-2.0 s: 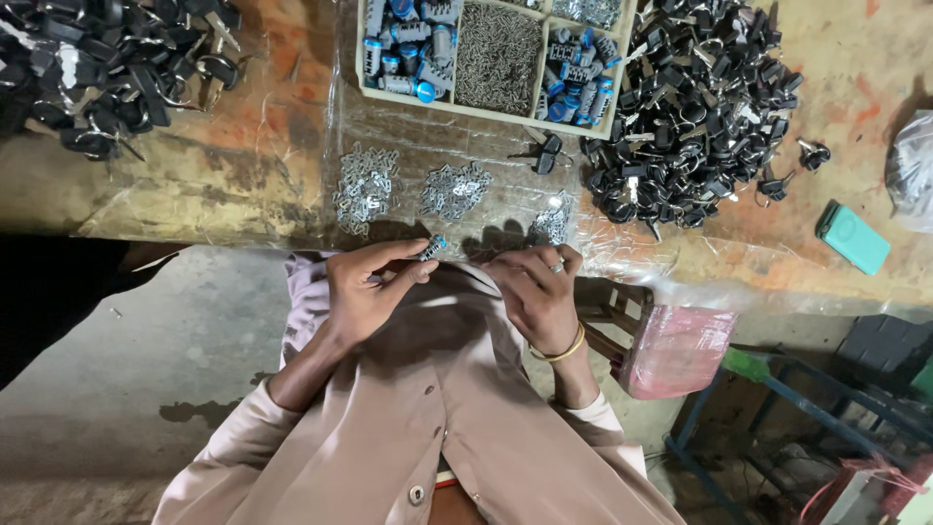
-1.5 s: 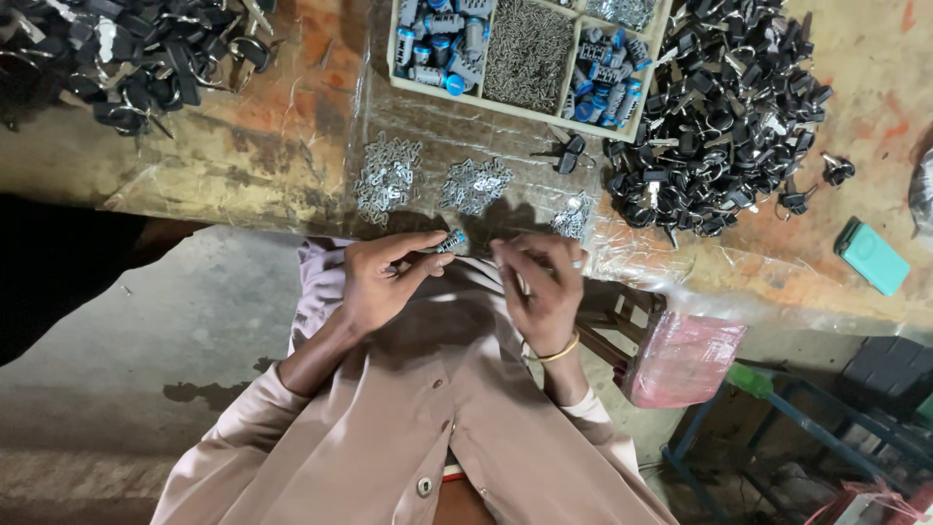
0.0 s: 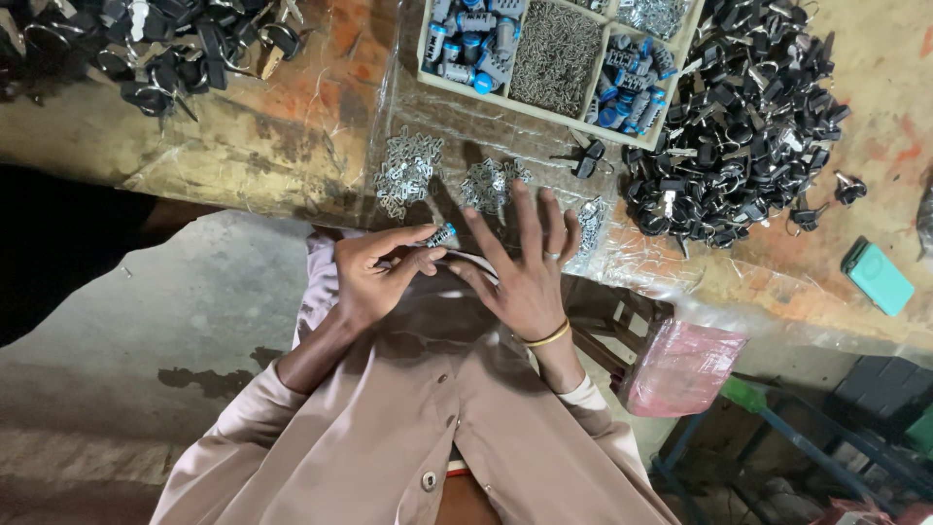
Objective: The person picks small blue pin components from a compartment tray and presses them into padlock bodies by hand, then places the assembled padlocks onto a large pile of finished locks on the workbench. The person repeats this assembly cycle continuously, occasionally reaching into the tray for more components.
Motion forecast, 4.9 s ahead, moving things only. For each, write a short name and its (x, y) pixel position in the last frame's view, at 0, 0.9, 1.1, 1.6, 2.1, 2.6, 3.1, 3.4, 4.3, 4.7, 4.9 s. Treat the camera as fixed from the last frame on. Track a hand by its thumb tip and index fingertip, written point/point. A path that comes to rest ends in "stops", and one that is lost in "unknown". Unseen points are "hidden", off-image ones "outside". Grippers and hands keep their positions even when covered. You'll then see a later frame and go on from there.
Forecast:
blue-capped metal lock cylinder: (440, 235) (466, 244) (466, 245) (478, 254) (481, 240) (483, 246) (493, 243) (496, 244) (484, 256) (490, 308) (477, 301)
left hand: (434, 252)/(432, 223) (453, 257)/(460, 234) (454, 258)/(459, 236) (463, 267)/(467, 246) (465, 254)/(472, 236) (463, 263)/(474, 238) (478, 256)/(482, 234) (483, 259)/(486, 236) (466, 272)/(473, 251) (485, 318)/(491, 298) (473, 307)/(478, 287)
right hand: (458, 261)/(470, 217) (499, 255)/(502, 245) (486, 260)/(493, 253) (498, 268)/(509, 242) (510, 270)/(516, 264) (490, 263)/(508, 235) (543, 263)/(568, 246) (538, 279)/(545, 275) (486, 277)/(504, 262) (537, 252)/(549, 237) (606, 217)/(632, 206)

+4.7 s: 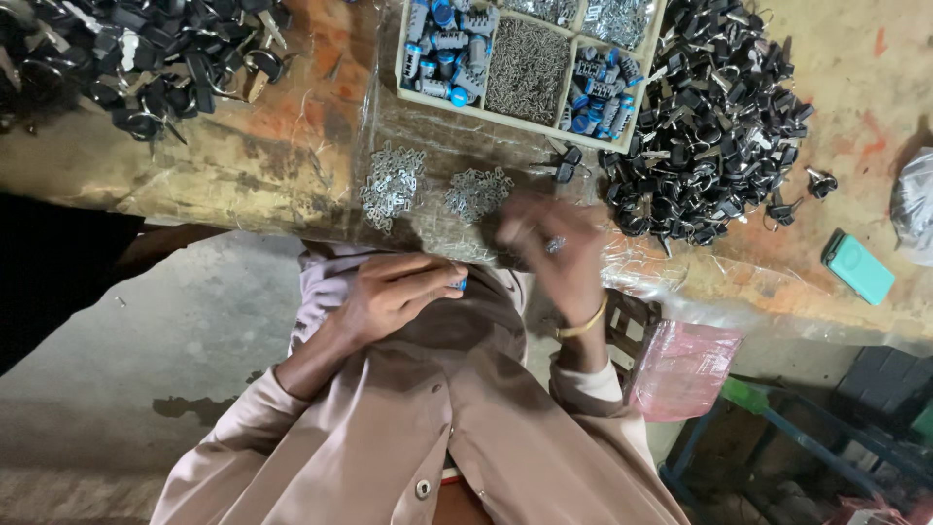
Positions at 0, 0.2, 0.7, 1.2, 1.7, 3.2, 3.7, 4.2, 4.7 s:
blue-capped metal lock cylinder: (456, 283) (442, 274) (463, 261) (480, 294) (576, 455) hidden hidden hidden hidden
black-headed keys on a ring: (566, 163) (572, 168) (504, 259) (505, 284) hidden hidden hidden hidden hidden
black-headed keys on a ring: hidden hidden hidden hidden hidden (802, 248) (766, 230) hidden hidden
left hand: (454, 294)/(456, 273) (440, 281)/(441, 260) (457, 263)/(467, 245) (475, 307)/(488, 287) (502, 364)/(504, 330) (663, 91)/(663, 39) (755, 131)/(774, 91) outside outside
right hand: (497, 228)/(508, 213) (559, 191)/(580, 178) (511, 267)/(536, 224) (509, 302)/(522, 284) (602, 418)/(577, 411) (781, 220)/(796, 222) (752, 215)/(783, 211) (720, 139)/(732, 120) outside

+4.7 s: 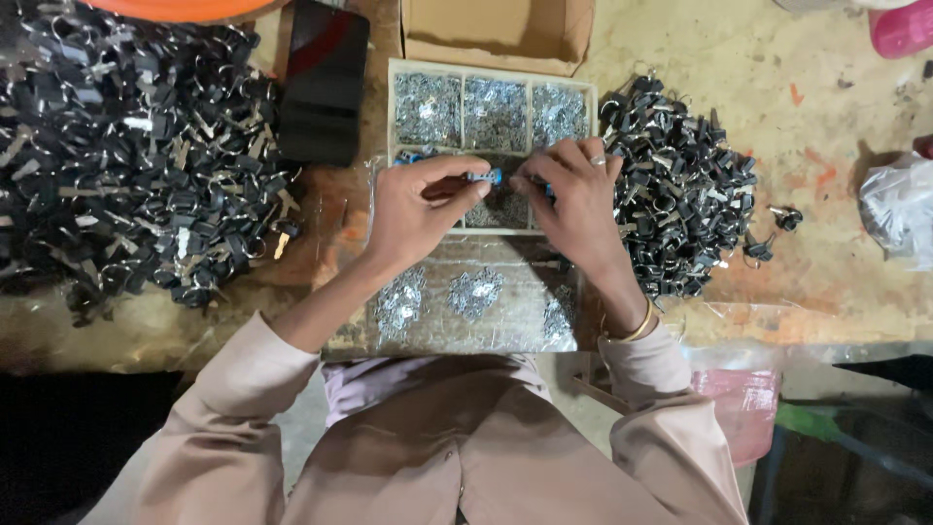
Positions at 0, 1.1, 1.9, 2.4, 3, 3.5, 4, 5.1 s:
right hand: (516, 184)/(525, 178) (513, 167)/(514, 155) (506, 172)/(506, 161) (507, 172)/(507, 164) (503, 177)/(502, 166) (511, 174)/(510, 160) (524, 152)/(532, 149) (504, 172)/(500, 159)

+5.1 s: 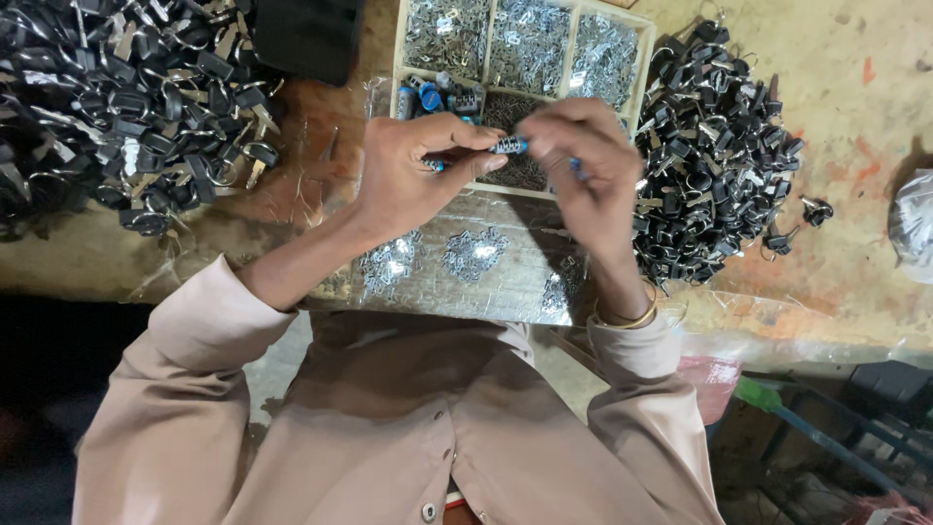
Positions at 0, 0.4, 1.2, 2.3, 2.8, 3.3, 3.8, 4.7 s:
blue-capped metal lock cylinder: (509, 146) (509, 141) (508, 143) (509, 146) (505, 144) (501, 180) (443, 350) (436, 320)
left hand: (496, 157)/(489, 143) (493, 147)/(490, 132) (491, 151)/(495, 136) (492, 155)/(492, 140) (484, 150)/(487, 135) (481, 186)/(480, 169) (433, 358)/(427, 343) (427, 331)/(424, 316)
right hand: (523, 147)/(521, 131) (533, 130)/(542, 124) (524, 140)/(523, 128) (533, 140)/(528, 127) (549, 154)/(523, 107) (558, 267)/(566, 254) (514, 343)/(533, 317) (466, 330)/(465, 324)

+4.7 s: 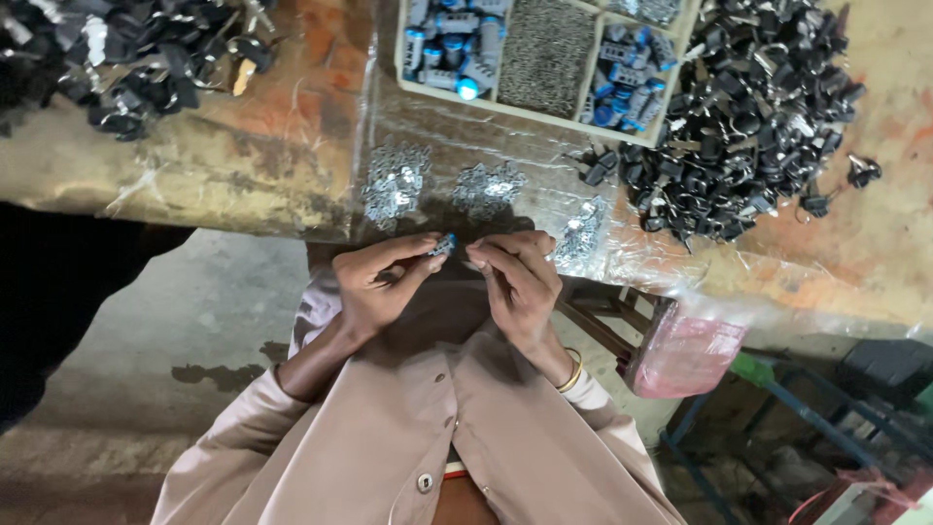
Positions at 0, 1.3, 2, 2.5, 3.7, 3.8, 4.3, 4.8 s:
left hand: (431, 258)/(428, 240) (419, 268)/(416, 249) (436, 270)/(438, 250) (433, 271)/(436, 261) (438, 271)/(434, 254) (437, 270)/(434, 253) (434, 270)/(433, 249) (431, 271)/(434, 263)
right hand: (475, 256)/(475, 248) (469, 277)/(474, 276) (473, 264)/(478, 258) (461, 271)/(468, 256) (486, 269)/(488, 260) (479, 270)/(484, 260) (459, 275)/(467, 261) (455, 275)/(481, 248)

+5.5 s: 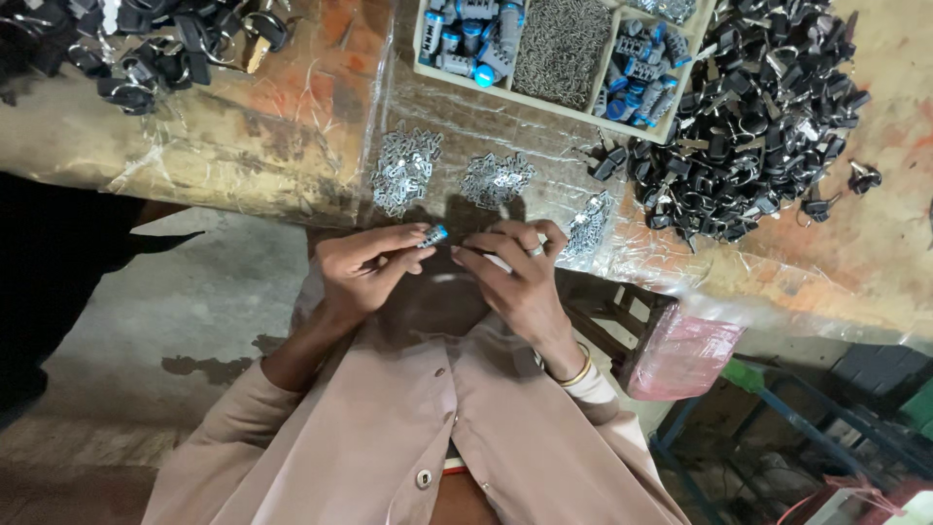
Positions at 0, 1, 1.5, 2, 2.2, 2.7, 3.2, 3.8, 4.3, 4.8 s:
blue-capped metal lock cylinder: (432, 238) (478, 261) (460, 246) (457, 242) (457, 240) (460, 240) (401, 231) (412, 232) (441, 234) hidden
left hand: (420, 248)/(416, 233) (462, 271)/(463, 257) (449, 258)/(444, 240) (442, 258)/(441, 238) (444, 257)/(441, 235) (441, 254)/(443, 235) (395, 249)/(386, 230) (407, 249)/(401, 229) (430, 253)/(426, 232) (440, 279)/(449, 271)
right hand: (466, 267)/(457, 247) (546, 266)/(572, 248) (538, 276)/(544, 272) (526, 274)/(528, 266) (510, 277)/(515, 268) (467, 254)/(478, 236) (429, 240)/(428, 206) (449, 257)/(446, 249) (453, 253)/(460, 241) (448, 291)/(464, 268)

